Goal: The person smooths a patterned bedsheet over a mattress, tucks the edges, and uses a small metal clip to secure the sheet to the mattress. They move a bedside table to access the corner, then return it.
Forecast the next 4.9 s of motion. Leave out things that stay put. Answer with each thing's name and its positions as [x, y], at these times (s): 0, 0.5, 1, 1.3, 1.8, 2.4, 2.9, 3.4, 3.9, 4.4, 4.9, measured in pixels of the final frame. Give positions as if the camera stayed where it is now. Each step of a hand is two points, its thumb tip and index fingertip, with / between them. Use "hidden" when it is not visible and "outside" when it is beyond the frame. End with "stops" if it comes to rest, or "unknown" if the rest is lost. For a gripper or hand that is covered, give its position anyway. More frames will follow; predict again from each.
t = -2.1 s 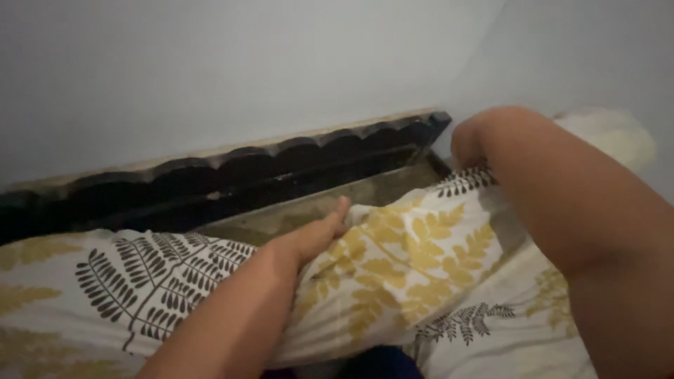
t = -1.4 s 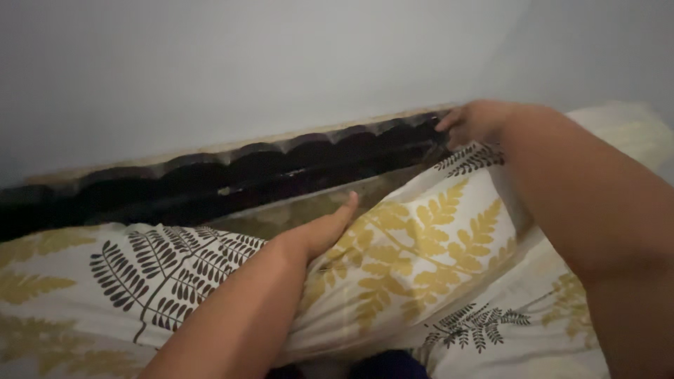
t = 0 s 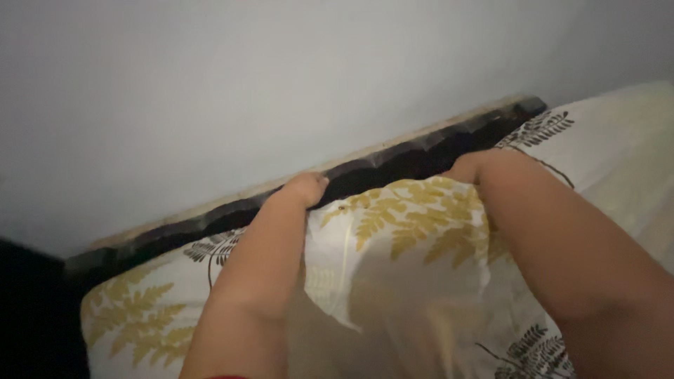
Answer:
fern-patterned bedsheet covering a mattress: [384, 284] [380, 252] [379, 245] [382, 252] [376, 269] [369, 271] [370, 269] [389, 272] outside stops
left hand: [325, 179]/[320, 180] [291, 194]/[305, 175] [284, 186]/[290, 176] [281, 183]/[287, 172] [284, 189]/[289, 175] [284, 192]/[288, 179] [284, 186]/[289, 174] [284, 181]/[289, 168] [327, 212]/[321, 189] [400, 300]/[385, 271] [401, 295]/[387, 267]
right hand: [434, 185]/[453, 186] [413, 182]/[417, 181] [397, 173]/[402, 176] [393, 176]/[399, 179] [385, 180]/[393, 185] [381, 172]/[390, 176] [356, 183]/[361, 176] [402, 229]/[402, 204] [489, 279]/[499, 259] [502, 281]/[508, 261] [491, 276]/[502, 255]

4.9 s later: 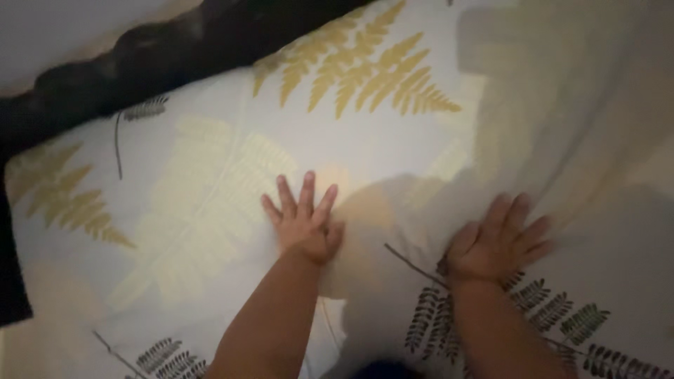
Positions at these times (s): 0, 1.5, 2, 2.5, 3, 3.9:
left hand: [341, 222]/[334, 185] outside outside outside outside/[138, 377] [144, 338]/[139, 278]
right hand: [470, 222]/[504, 195] [456, 316]/[476, 290] [460, 293]/[462, 263] outside/[503, 332] [488, 369]/[515, 330] [471, 321]/[493, 298]

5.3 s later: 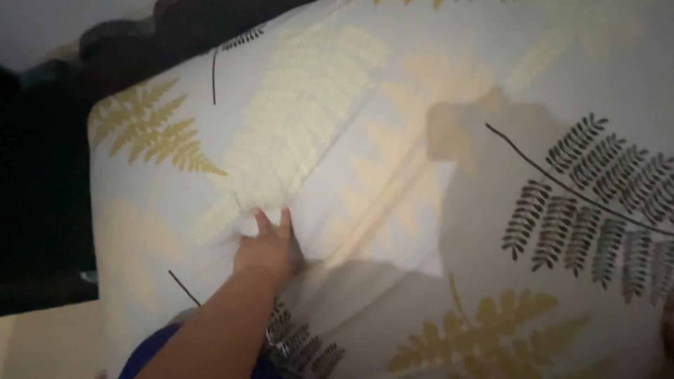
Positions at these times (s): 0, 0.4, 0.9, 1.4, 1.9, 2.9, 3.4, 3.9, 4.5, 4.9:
left hand: [296, 254]/[282, 203] [276, 259]/[265, 204] [155, 302]/[147, 269] outside outside outside outside outside outside outside

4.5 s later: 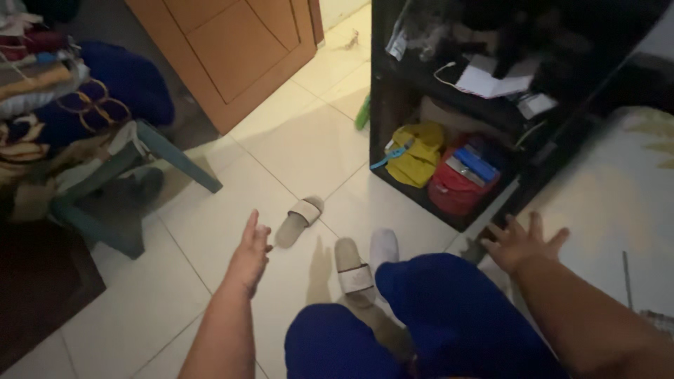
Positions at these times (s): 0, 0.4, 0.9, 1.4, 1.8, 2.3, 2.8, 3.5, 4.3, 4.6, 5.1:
left hand: [262, 225]/[255, 212] [288, 195]/[280, 184] [316, 183]/[306, 174] [296, 119]/[297, 125] [296, 66]/[301, 78] outside outside outside outside outside outside
right hand: [483, 243]/[491, 223] [483, 245]/[491, 226] [512, 281]/[514, 249] [491, 259]/[483, 248] [442, 223]/[448, 222] outside [519, 21]/outside [522, 48]/[563, 33] [520, 46]/[564, 29] [512, 33]/[550, 32] [517, 42]/[561, 35]

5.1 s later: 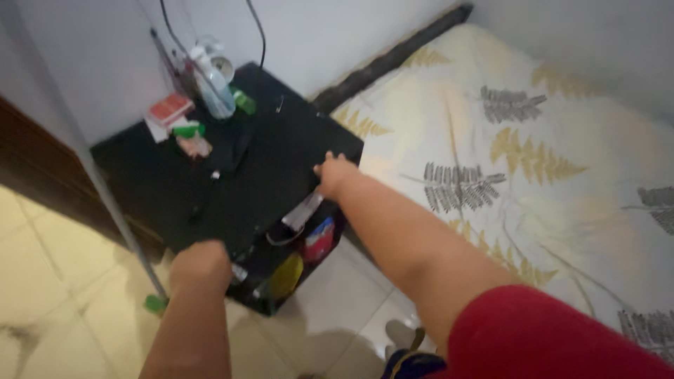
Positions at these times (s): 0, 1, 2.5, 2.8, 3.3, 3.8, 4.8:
left hand: [218, 260]/[218, 261] [223, 260]/[221, 255] [229, 257]/[223, 253] [228, 256]/[221, 250] [222, 243]/[215, 246] [212, 263]/[195, 265] [204, 257]/[184, 252]
right hand: [319, 192]/[315, 170] [328, 186]/[316, 162] [324, 180]/[308, 159] [324, 182]/[309, 162] [328, 188]/[311, 163] [343, 186]/[318, 167] [397, 180]/[386, 175]

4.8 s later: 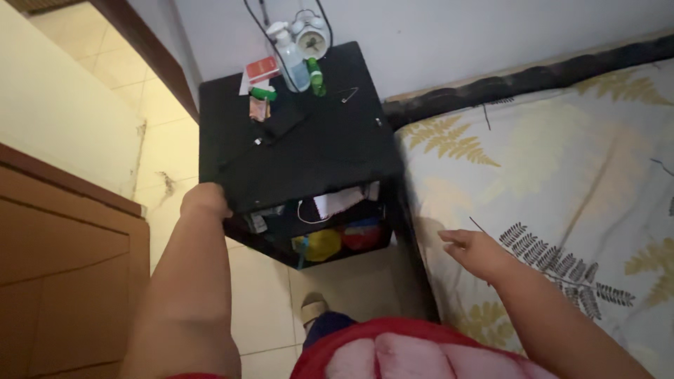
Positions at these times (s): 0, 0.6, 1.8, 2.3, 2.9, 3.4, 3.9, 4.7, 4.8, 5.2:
fern-patterned bedsheet covering a mattress: [563, 216] [563, 216] [563, 216] [563, 216] [563, 216] [563, 216] [563, 216] [588, 176] [583, 177] [574, 175]
small metal safety pin: [350, 95] [350, 95] hidden hidden hidden [516, 143] [583, 185] [551, 162] [551, 169] [550, 198]
left hand: [227, 216]/[219, 203] [263, 174]/[250, 176] [357, 160]/[365, 143] [357, 160]/[364, 143] [359, 150]/[364, 134] [505, 156]/[508, 158] [565, 197]/[564, 205] [424, 158]/[424, 168] [421, 162]/[423, 172] [415, 164]/[420, 175]
right hand: [448, 248]/[442, 235] [419, 179]/[419, 176] [366, 121]/[366, 119] [366, 131]/[366, 129] [405, 125]/[404, 122] [527, 151]/[528, 148] [588, 194]/[581, 192] [561, 189]/[554, 197] [559, 195]/[551, 205] [558, 224]/[558, 229]

